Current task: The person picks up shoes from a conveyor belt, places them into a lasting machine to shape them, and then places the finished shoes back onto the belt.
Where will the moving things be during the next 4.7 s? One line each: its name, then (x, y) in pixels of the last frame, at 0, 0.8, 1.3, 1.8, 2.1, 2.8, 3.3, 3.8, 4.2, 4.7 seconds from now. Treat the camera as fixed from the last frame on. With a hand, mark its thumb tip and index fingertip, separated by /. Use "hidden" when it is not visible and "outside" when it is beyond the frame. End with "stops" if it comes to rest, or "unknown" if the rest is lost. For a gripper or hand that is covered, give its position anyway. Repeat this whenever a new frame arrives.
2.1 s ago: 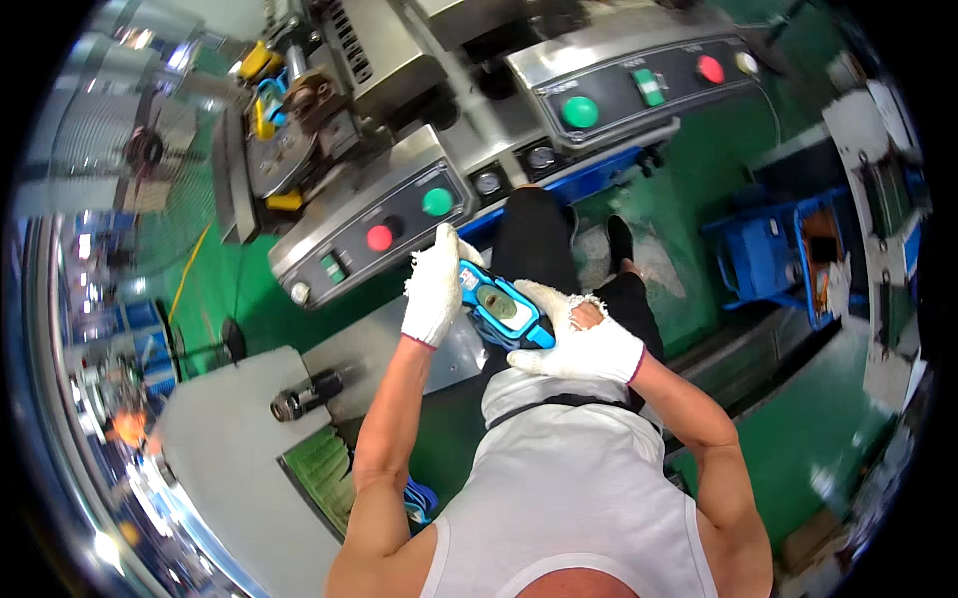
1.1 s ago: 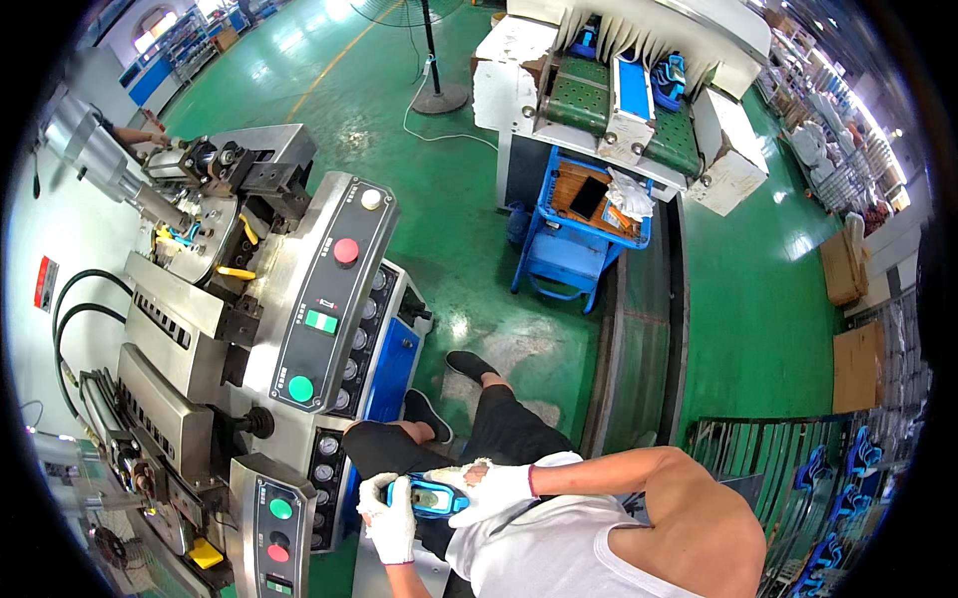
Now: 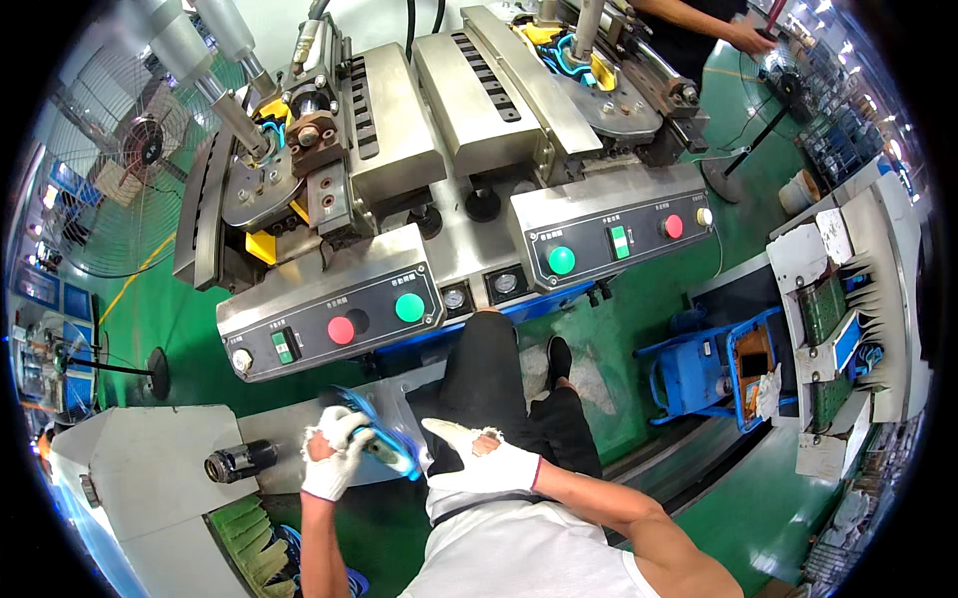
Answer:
black and blue sneaker: (377, 435) (304, 457) stops
black and blue sneaker: hidden hidden outside outside (384, 571) (369, 476) (549, 422) (629, 377) (605, 404) (693, 239)
black and blue sneaker: (567, 57) (567, 57) (567, 57) (567, 57) (567, 57) (567, 57) (567, 57) (567, 57) (551, 123) (629, 166)
left hand: (369, 434)/(364, 423) (327, 480)/(295, 479) outside outside (395, 574)/(389, 578) (330, 443)/(360, 448) (528, 388)/(552, 358) (556, 141)/(542, 99) (551, 85)/(546, 76) (568, 166)/(572, 157)
right hand: (438, 482)/(433, 422) (435, 449)/(433, 405) (455, 414)/(436, 382) (503, 400)/(488, 370) (480, 426)/(463, 396) (406, 500)/(395, 452) (494, 440)/(509, 404) (617, 425)/(616, 417) (579, 485)/(594, 460) (664, 303)/(670, 287)

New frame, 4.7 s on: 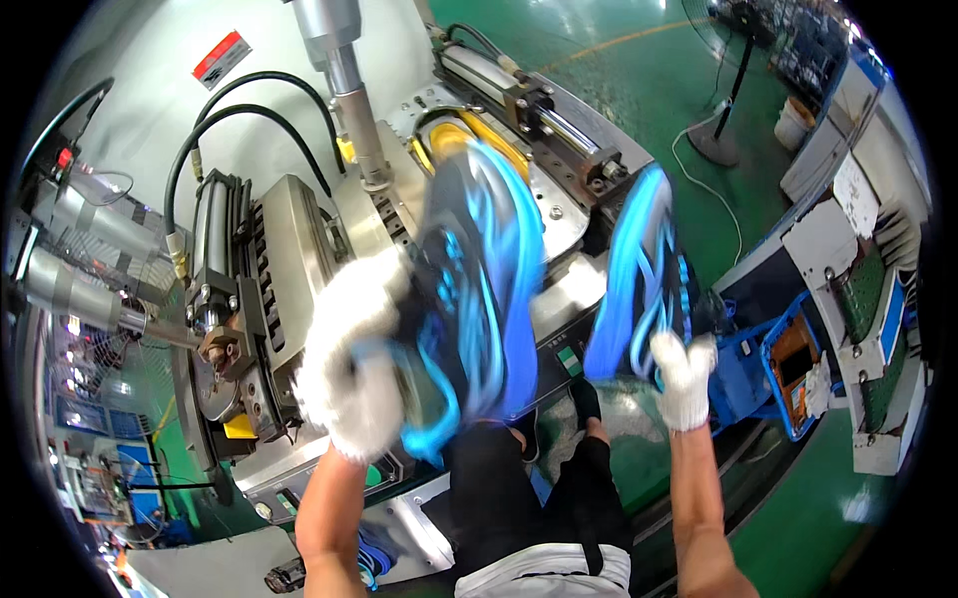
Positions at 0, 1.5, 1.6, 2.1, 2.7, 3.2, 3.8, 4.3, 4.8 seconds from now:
black and blue sneaker: (647, 284) (417, 127) stops
black and blue sneaker: (467, 299) (460, 535) (465, 534) (395, 544) (392, 550) stops
left hand: (395, 332)/(397, 317) (443, 541)/(452, 529) (443, 542)/(451, 531) (388, 559)/(383, 549) (397, 566)/(392, 551) (452, 520)/(449, 520) (441, 535)/(423, 521) (516, 495)/(497, 487) (630, 512)/(607, 510)
right hand: (640, 355)/(645, 332) (566, 530)/(598, 488) (588, 531)/(616, 494) (658, 489)/(672, 465) (625, 492)/(641, 464) (677, 479)/(691, 455) (778, 448)/(786, 432) (914, 330)/(919, 326) (888, 305)/(886, 307)

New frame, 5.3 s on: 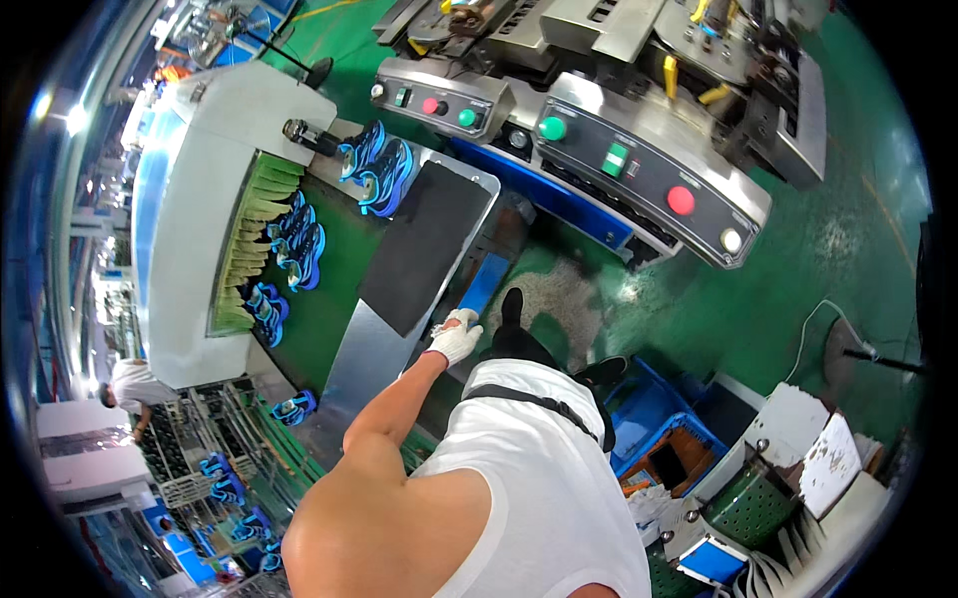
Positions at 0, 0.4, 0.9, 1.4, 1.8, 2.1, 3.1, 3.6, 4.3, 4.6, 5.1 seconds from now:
black and blue sneaker: (362, 149) (362, 149) (362, 149) (372, 149) (360, 180) (544, 291) (762, 556) stops
black and blue sneaker: hidden (710, 594) (619, 297) (606, 336) (566, 309) (591, 315) (677, 591) stops
black and blue sneaker: (305, 257) (305, 257) (305, 257) (305, 257) (305, 257) (305, 257) (305, 257) (305, 257) (317, 244) (321, 207) (447, 57)
left hand: (478, 328)/(470, 315) (435, 273)/(434, 268) (374, 216)/(372, 212) (372, 159)/(367, 167) (345, 199)/(341, 196) (496, 301)/(505, 258) (581, 323)/(588, 308) (373, 297)/(370, 296) (323, 245)/(312, 244) (312, 225)/(311, 217) (412, 53)/(410, 16)
right hand: (722, 517)/(725, 521) (683, 538)/(683, 555) (485, 248)/(498, 246) (453, 244)/(471, 239) (512, 274)/(515, 278) (580, 353)/(575, 365) (664, 384)/(689, 369) (543, 272)/(562, 251) (497, 235)/(508, 212) (388, 217)/(394, 213) (471, 85)/(463, 78)

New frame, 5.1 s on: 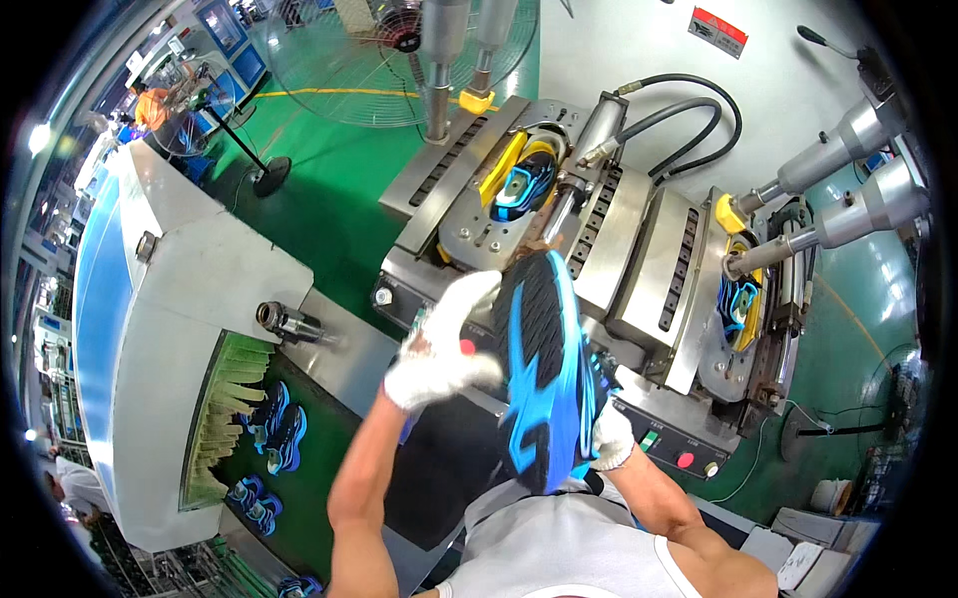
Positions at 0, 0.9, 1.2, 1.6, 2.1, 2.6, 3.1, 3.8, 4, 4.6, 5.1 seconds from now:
black and blue sneaker: (403, 397) (403, 397) (403, 397) (403, 397) (403, 397) (414, 388) (426, 475) hidden outside hidden hidden
black and blue sneaker: (522, 185) (429, 239) (360, 465) (383, 544) (379, 547) (386, 549) (349, 501) outside outside hidden hidden
black and blue sneaker: (548, 374) (561, 246) (562, 181) (548, 173) (515, 173) (515, 173) (515, 173) hidden hidden hidden hidden
left hand: (505, 361)/(486, 277) (413, 262)/(385, 222) (360, 491)/(331, 476) (384, 546)/(360, 548) (398, 551)/(368, 561) (413, 561)/(402, 568) (363, 526)/(336, 511) outside outside (373, 536)/(365, 532) (262, 574)/(247, 578)
right hand: (585, 430)/(556, 390) (583, 268)/(581, 253) (537, 173)/(539, 174) (532, 157)/(534, 161) (514, 371)/(507, 324) (409, 391)/(425, 383) (441, 485)/(447, 472) outside outside (592, 590)/(601, 570) (542, 568)/(556, 555)

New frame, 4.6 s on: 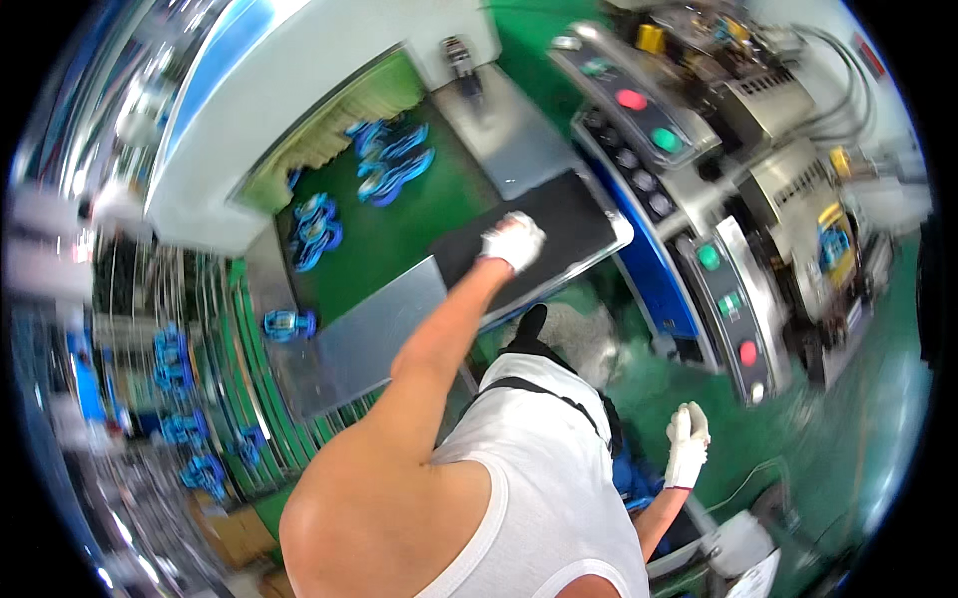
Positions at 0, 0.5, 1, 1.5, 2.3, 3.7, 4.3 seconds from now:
black and blue sneaker: (834, 247) hidden hidden hidden (843, 247) (440, 300) (412, 316)
black and blue sneaker: (316, 244) (316, 244) (339, 242) (580, 225) (751, 415) (860, 283) (860, 273)
black and blue sneaker: (397, 175) (397, 175) (397, 175) (397, 175) (397, 175) (397, 175) (417, 190)
left hand: (533, 246)/(521, 242) (336, 264)/(311, 267) (354, 234)/(354, 236) (617, 206)/(613, 206) (833, 273)/(831, 232) (439, 321)/(405, 316) (420, 213)/(396, 195)
right hand: (686, 412)/(693, 403) (653, 367)/(662, 368) (556, 218)/(562, 204) (593, 252)/(609, 222) (718, 456)/(714, 453) (846, 260)/(847, 275) (719, 268)/(748, 240)

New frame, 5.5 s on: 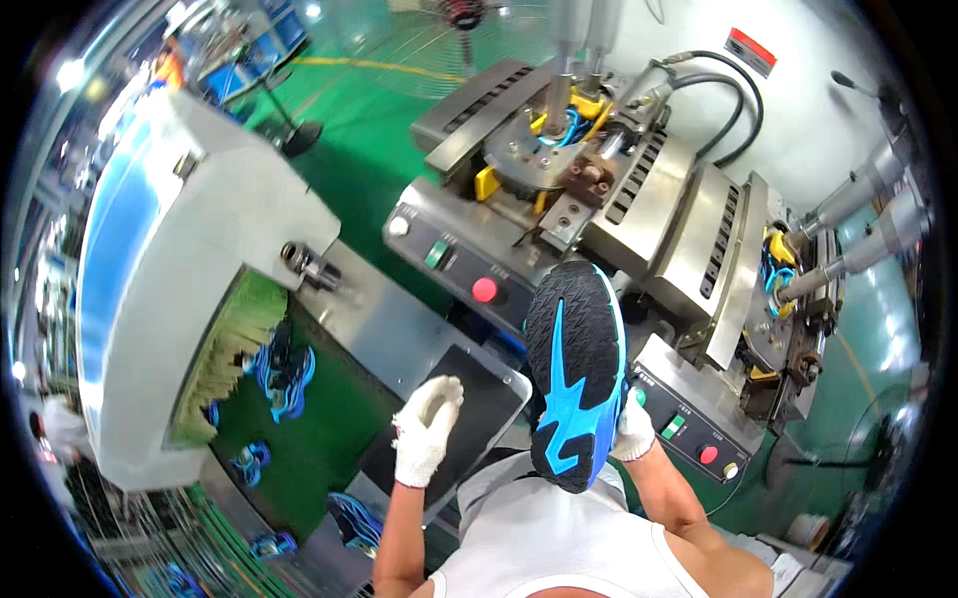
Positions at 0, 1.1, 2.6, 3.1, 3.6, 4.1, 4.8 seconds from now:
black and blue sneaker: (566, 127) (581, 146) (398, 421) (404, 416) (401, 444) (402, 457) (402, 457)
black and blue sneaker: (576, 374) (674, 346) (608, 146) (545, 169) (545, 169) (545, 169) hidden
left hand: (449, 404)/(447, 379) (573, 173)/(560, 129) (425, 428)/(398, 429) (433, 415)/(408, 412) (424, 450)/(406, 442) (376, 515)/(355, 505) (358, 525)/(358, 515)
right hand: (608, 414)/(580, 368) (682, 405)/(679, 370) (597, 128)/(607, 137) (530, 257)/(537, 213) (494, 350)/(501, 302) (517, 429)/(521, 394) (478, 439)/(481, 404)

